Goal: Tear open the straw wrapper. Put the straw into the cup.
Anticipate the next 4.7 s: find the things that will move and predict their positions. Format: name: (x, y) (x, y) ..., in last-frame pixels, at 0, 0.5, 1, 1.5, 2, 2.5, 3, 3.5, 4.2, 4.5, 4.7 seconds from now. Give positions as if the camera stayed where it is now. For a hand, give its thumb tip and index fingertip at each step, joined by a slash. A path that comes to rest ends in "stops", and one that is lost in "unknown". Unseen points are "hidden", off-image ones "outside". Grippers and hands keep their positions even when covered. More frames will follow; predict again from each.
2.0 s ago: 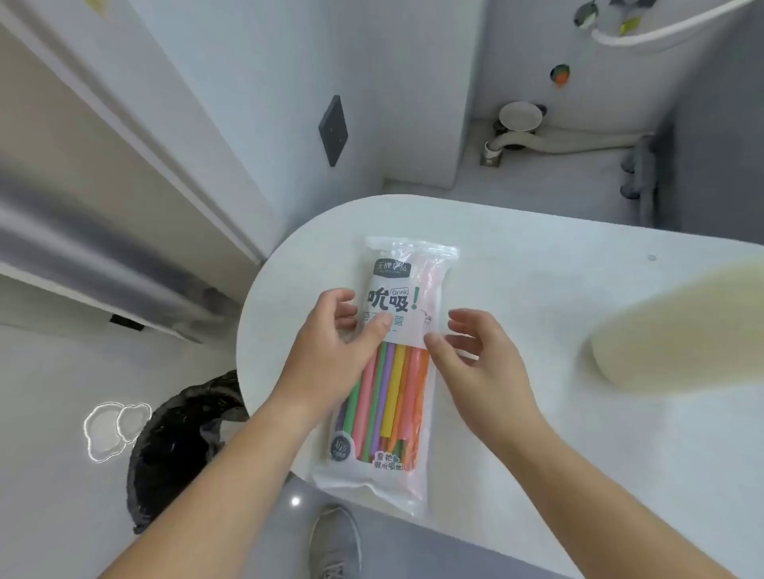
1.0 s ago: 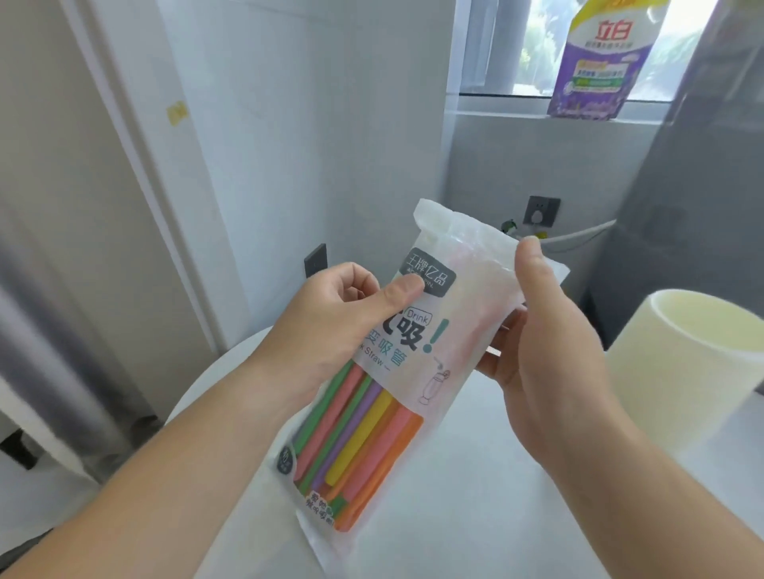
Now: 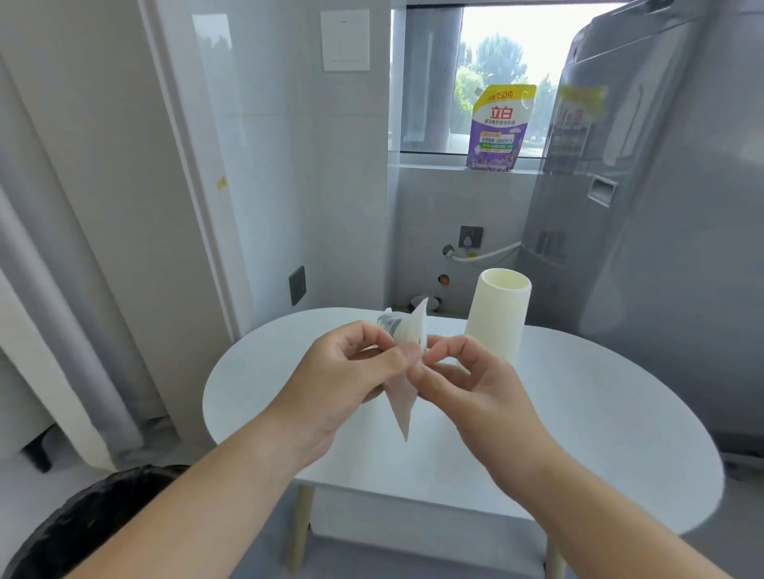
plastic bag of colorful straws: (403, 356) (396, 372) (403, 369) (404, 361) (416, 354) (379, 352) (391, 296) (357, 325) (346, 335) stops
left hand: (414, 348)/(400, 359) (412, 364)/(404, 368) (405, 354)/(407, 366) (406, 361)/(406, 371) (393, 332)/(391, 351) (394, 323)/(412, 323) (468, 355)/(466, 320) (424, 343)/(419, 325) (405, 345)/(406, 323) (400, 342)/(397, 320) (403, 343)/(396, 320)
right hand: (405, 367)/(424, 373) (401, 379)/(420, 384) (422, 376)/(425, 396) (426, 369)/(437, 385) (467, 353)/(475, 367) (482, 367)/(468, 361) (501, 376)/(466, 362) (494, 365)/(481, 373) (476, 368)/(467, 365) (496, 366)/(492, 363) (490, 359)/(488, 363)

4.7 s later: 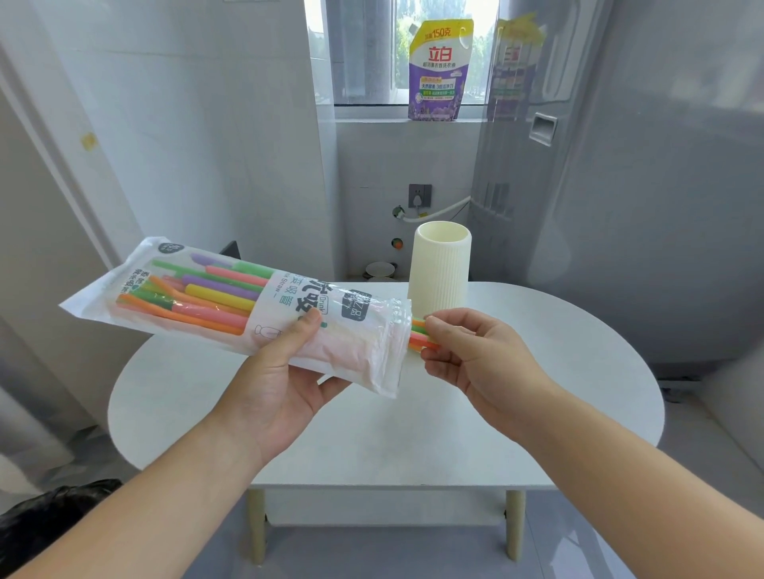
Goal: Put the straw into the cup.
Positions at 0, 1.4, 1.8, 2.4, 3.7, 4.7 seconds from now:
plastic bag of colorful straws: (251, 315) (238, 336) (227, 336) (199, 336) (280, 331) (260, 326)
bunch of thin orange, green and red straws: (423, 335) (427, 305) (436, 288) (491, 244) (513, 178) (448, 224)
left hand: (322, 315)/(320, 289) (301, 315)/(307, 303) (283, 312)/(293, 302) (257, 305)/(262, 298) (338, 314)/(338, 301) (320, 310)/(327, 296)
right hand: (426, 322)/(425, 327) (456, 274)/(423, 275) (471, 254)/(450, 270) (547, 196)/(526, 218) (535, 129)/(530, 155) (495, 245)/(484, 275)

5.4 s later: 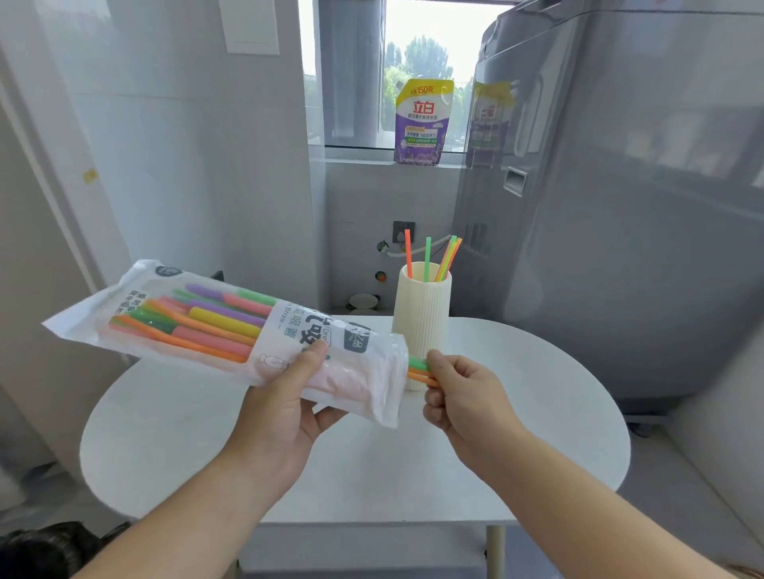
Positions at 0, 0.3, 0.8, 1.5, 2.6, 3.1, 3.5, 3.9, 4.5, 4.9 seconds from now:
plastic bag of colorful straws: (245, 341) (243, 353) (255, 350) (242, 353) (243, 362) (230, 361) (219, 360) (219, 363) (261, 365) (259, 366)
bunch of pink, green and orange straws: (420, 371) (419, 363) (424, 379) (426, 365) (424, 344) (436, 322) (472, 298) (522, 250) (533, 205) (485, 224)
left hand: (333, 348)/(322, 320) (316, 346)/(316, 326) (331, 357)/(325, 326) (314, 348)/(311, 324) (313, 347)/(310, 329) (290, 340)/(296, 329) (281, 336)/(286, 326) (285, 343)/(287, 330) (324, 353)/(324, 336) (321, 354)/(320, 335)
right hand: (429, 355)/(420, 372) (434, 338)/(428, 363) (408, 352)/(403, 364) (449, 356)/(441, 357) (425, 327)/(417, 332) (468, 295)/(458, 308) (509, 267)/(497, 278) (562, 209)/(555, 222) (555, 154)/(553, 169) (495, 178)/(499, 197)

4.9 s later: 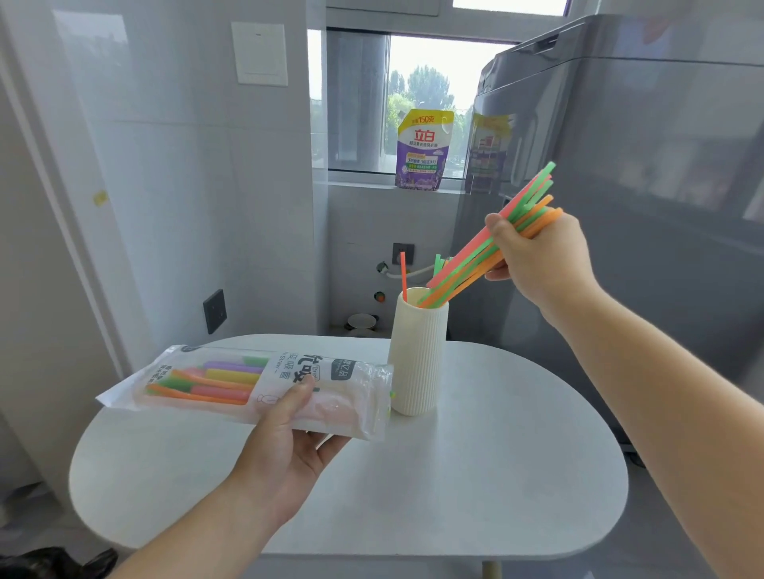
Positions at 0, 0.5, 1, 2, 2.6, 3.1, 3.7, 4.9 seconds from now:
plastic bag of colorful straws: (257, 389) (256, 388) (246, 384) (247, 384) (244, 392) (236, 390) stops
bunch of pink, green and orange straws: (481, 254) (431, 284) (431, 292) stops
bunch of wide green, purple and yellow straws: hidden hidden hidden (404, 402) (405, 393) (404, 388) (416, 375) (428, 366)
left hand: (318, 379)/(318, 359) (318, 384)/(318, 360) (309, 376)/(313, 354) (317, 379)/(316, 362) (313, 378)/(317, 366) (305, 375)/(308, 363) (302, 372)/(302, 357) (304, 372)/(302, 356)
right hand: (490, 212)/(495, 230) (417, 246)/(438, 258) (469, 276)/(462, 297) (414, 372)/(404, 398) (407, 369)/(410, 389) (402, 380)/(412, 380) (449, 347)/(430, 368) (436, 342)/(433, 357)

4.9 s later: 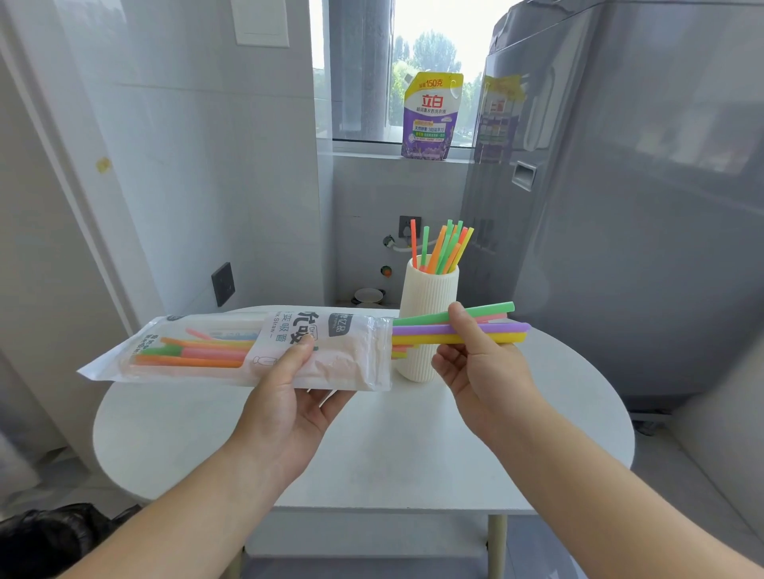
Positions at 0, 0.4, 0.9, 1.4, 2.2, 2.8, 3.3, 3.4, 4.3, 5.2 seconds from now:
plastic bag of colorful straws: (248, 351) (247, 351) (233, 348) (232, 348) (228, 348) (258, 351) (290, 348) (293, 348) (287, 348) (285, 350)
bunch of wide green, purple and yellow straws: (439, 330) (438, 330) (465, 309) (536, 281) (571, 262) (558, 259) (573, 233) (578, 224) (504, 203) (444, 231)
bunch of purple, blue, pink and yellow straws: hidden hidden hidden (386, 333) (381, 327) (405, 338) (432, 345) (435, 344) (433, 350) (431, 350)
left hand: (315, 336)/(313, 321) (314, 336)/(310, 320) (300, 330)/(300, 318) (299, 331)/(296, 318) (294, 331)/(292, 316) (322, 338)/(318, 323) (351, 340)/(348, 325) (353, 341)/(350, 324) (348, 342)/(346, 325) (344, 343)/(339, 326)
right hand: (448, 306)/(444, 321) (443, 306)/(438, 316) (486, 279)/(485, 295) (554, 243)/(553, 255) (593, 220)/(594, 231) (583, 223)/(587, 238) (589, 198)/(586, 213) (589, 185)/(586, 206) (500, 161)/(509, 179) (423, 212)/(450, 221)

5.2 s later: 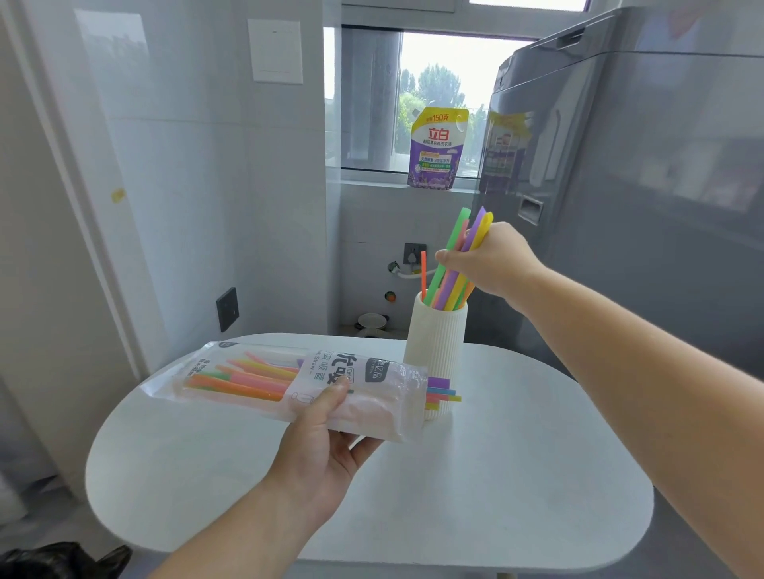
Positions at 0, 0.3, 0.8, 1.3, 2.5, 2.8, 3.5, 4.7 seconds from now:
plastic bag of colorful straws: (290, 387) (285, 389) (284, 387) (281, 373) (268, 382) stops
bunch of wide green, purple and yellow straws: (454, 269) (447, 298) stops
bunch of purple, blue, pink and yellow straws: (439, 390) (435, 388) (434, 388) (441, 394) (439, 393) (440, 398) (452, 382) (471, 351)
left hand: (351, 381)/(345, 362) (348, 380)/(345, 362) (344, 380)/(343, 362) (345, 373)/(345, 350) (336, 375)/(330, 355) (338, 374)/(335, 355) (334, 371)/(329, 351) (333, 372)/(332, 359)
right hand: (433, 248)/(459, 258) (426, 247)/(460, 217) (420, 263)/(436, 230) (464, 367)/(443, 401) (453, 374)/(446, 392) (442, 376)/(443, 393) (481, 357)/(464, 375) (492, 327)/(478, 341)

